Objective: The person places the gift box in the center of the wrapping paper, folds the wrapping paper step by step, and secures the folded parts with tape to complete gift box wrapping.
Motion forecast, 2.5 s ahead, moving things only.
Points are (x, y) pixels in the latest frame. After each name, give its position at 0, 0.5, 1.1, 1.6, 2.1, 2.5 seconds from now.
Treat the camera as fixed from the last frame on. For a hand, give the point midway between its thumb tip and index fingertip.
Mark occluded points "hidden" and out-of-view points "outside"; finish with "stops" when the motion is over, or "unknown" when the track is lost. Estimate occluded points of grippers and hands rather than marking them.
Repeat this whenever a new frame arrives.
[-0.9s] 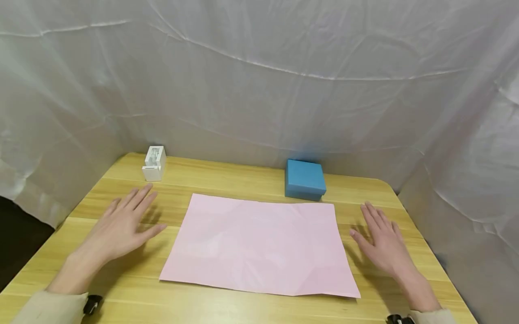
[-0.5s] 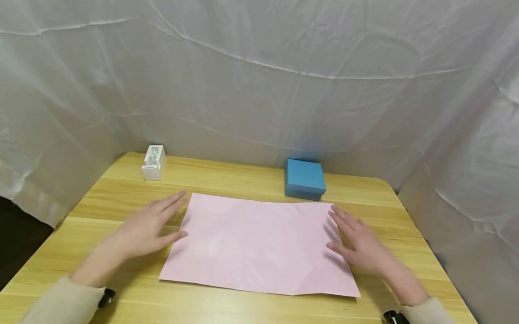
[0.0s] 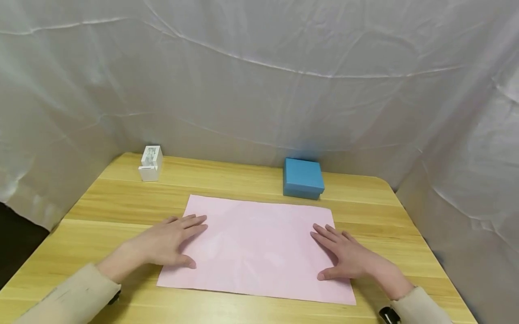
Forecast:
pink and purple wrapping paper: (259, 247) (244, 243) stops
left hand: (203, 244) (188, 242) (187, 242) (188, 241) (192, 237) (224, 191)
right hand: (315, 253) (302, 250) (304, 250) (307, 249) (308, 246) (326, 203)

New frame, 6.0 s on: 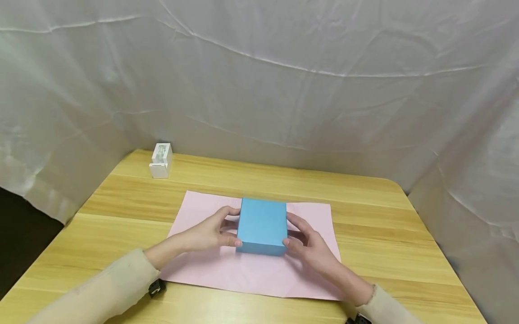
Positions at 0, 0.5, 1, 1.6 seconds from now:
right hand: (286, 228) (287, 229) (296, 240) (299, 240)

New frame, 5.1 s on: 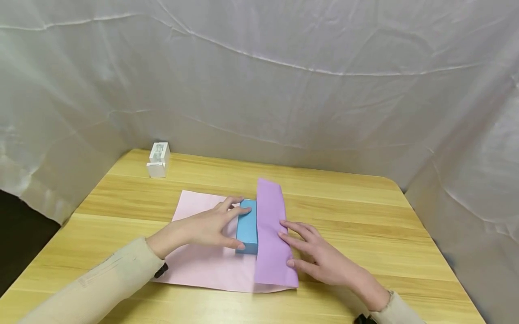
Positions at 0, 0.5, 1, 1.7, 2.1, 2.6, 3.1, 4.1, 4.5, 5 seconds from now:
right hand: (284, 247) (284, 250) (283, 237) (293, 247) (287, 262) (287, 259) (287, 264) (289, 285) (289, 291) (292, 287)

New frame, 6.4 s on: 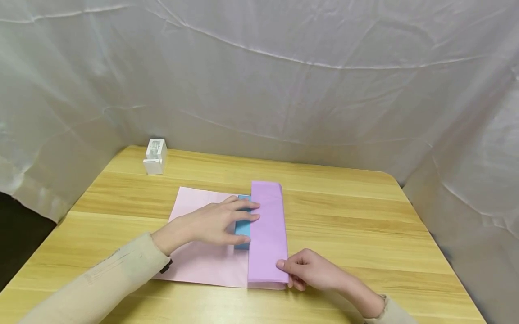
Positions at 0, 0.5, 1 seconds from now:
right hand: (286, 276) (289, 267) (288, 207)

